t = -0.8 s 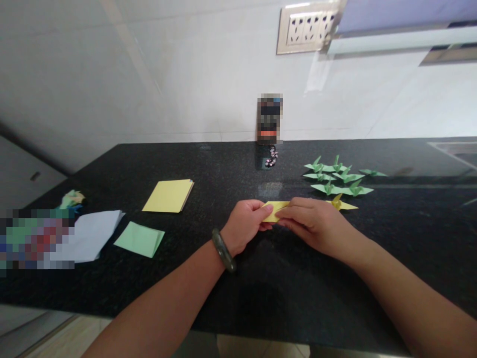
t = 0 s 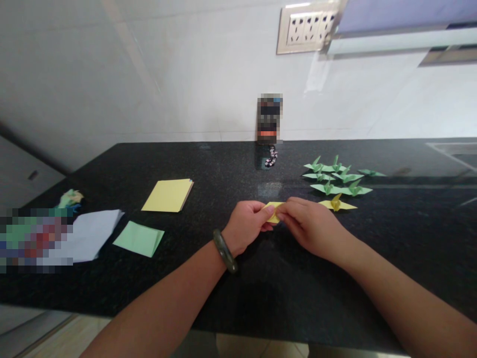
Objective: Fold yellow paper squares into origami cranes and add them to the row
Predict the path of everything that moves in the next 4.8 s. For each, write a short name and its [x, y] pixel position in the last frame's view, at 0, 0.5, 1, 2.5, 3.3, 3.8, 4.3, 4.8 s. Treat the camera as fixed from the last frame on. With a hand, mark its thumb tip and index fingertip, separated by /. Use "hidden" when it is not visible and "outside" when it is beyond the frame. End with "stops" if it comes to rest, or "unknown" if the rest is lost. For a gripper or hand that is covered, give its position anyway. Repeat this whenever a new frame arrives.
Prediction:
partly folded yellow origami paper: [274, 212] [275, 212] [275, 203] [283, 204] [282, 206] [282, 216] stops
left hand: [276, 207]/[278, 218] [280, 209]/[279, 219] [282, 212]/[278, 213] [289, 220]/[281, 205] [285, 212]/[280, 204] [284, 211]/[281, 210] stops
right hand: [281, 216]/[279, 221] [283, 214]/[283, 217] [292, 198]/[297, 189] [281, 205]/[295, 216] [282, 208]/[287, 206] [281, 210]/[281, 211] [285, 211]/[286, 212] [284, 208]/[280, 210]

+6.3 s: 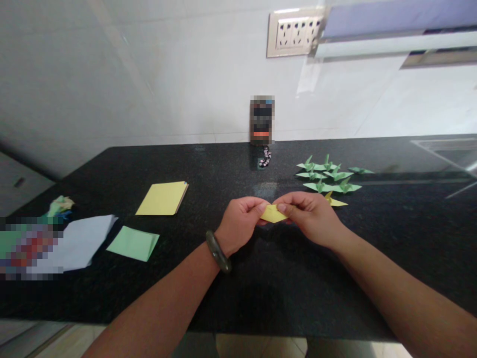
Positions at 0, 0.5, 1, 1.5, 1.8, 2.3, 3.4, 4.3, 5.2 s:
left hand: [270, 204]/[275, 211] [267, 202]/[268, 203] [271, 206]/[270, 204] [275, 207]/[274, 205] [274, 207]/[273, 205] [282, 224]/[278, 206] [279, 211]/[273, 201] [275, 209]/[271, 210] [274, 209]/[273, 209]
right hand: [278, 206]/[273, 211] [280, 208]/[277, 197] [278, 211]/[272, 215] [278, 210]/[274, 215] [277, 210]/[277, 211] [281, 209]/[280, 212] [277, 209]/[282, 191] [275, 205]/[279, 210] [276, 209]/[276, 215]

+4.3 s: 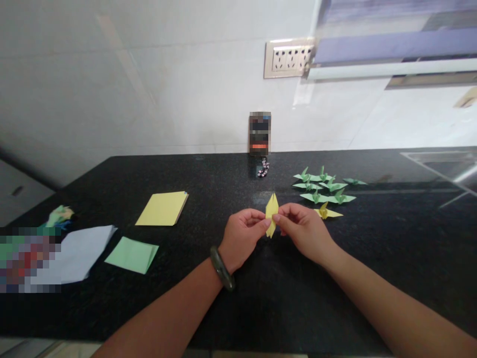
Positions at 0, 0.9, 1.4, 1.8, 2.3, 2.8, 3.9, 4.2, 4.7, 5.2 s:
right hand: [273, 216]/[277, 221] [274, 220]/[274, 226] [277, 219]/[273, 225] [275, 220]/[268, 227] [274, 222]/[263, 224] [275, 220]/[265, 221] [275, 216]/[281, 209] [275, 215]/[281, 206] [274, 216]/[280, 207] [274, 216]/[277, 211]

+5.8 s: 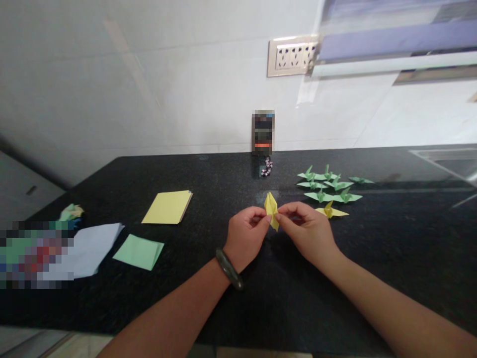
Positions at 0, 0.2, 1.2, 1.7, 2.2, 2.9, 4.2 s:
right hand: [278, 216]/[278, 215] [278, 216]/[278, 217] [278, 219]/[277, 221] [277, 218]/[267, 219] [276, 221]/[265, 222] [279, 219]/[274, 221] [276, 215]/[276, 216]

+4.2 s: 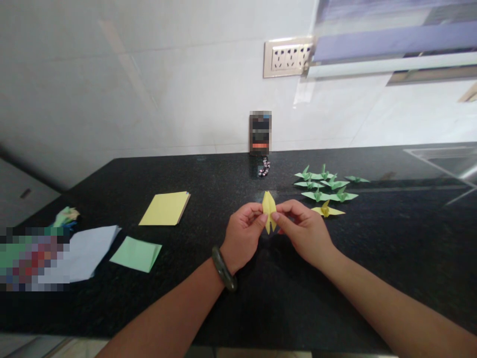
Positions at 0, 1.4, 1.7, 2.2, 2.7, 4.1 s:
partly folded yellow origami paper: [269, 211] [268, 218] [271, 219] [272, 219] [272, 225] [263, 215]
left hand: [271, 215]/[272, 213] [267, 216]/[267, 224] [272, 219]/[271, 224] [280, 222]/[274, 223] [281, 227]/[278, 229] [269, 212]/[265, 221]
right hand: [273, 215]/[273, 216] [268, 222]/[274, 225] [270, 221]/[281, 227] [272, 219]/[280, 226] [272, 220]/[274, 225] [264, 224]/[273, 235]

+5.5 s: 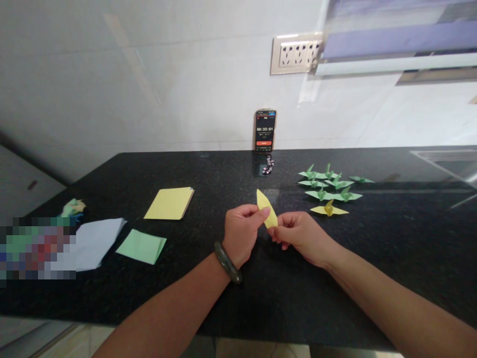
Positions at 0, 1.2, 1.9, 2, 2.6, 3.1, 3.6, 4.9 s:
partly folded yellow origami paper: [267, 212] [277, 211] stops
left hand: [270, 208]/[266, 222] [281, 216]/[282, 216] [279, 217]/[282, 215] [278, 218]/[281, 216] [278, 219]/[280, 218] [280, 218]/[280, 215] [277, 214]/[276, 215] [275, 211]/[276, 215]
right hand: [268, 233]/[276, 239] [278, 211]/[281, 214] [282, 210]/[284, 202] [282, 209]/[281, 198] [286, 208]/[282, 200] [283, 213]/[275, 213] [284, 220]/[270, 219] [277, 212]/[282, 223]

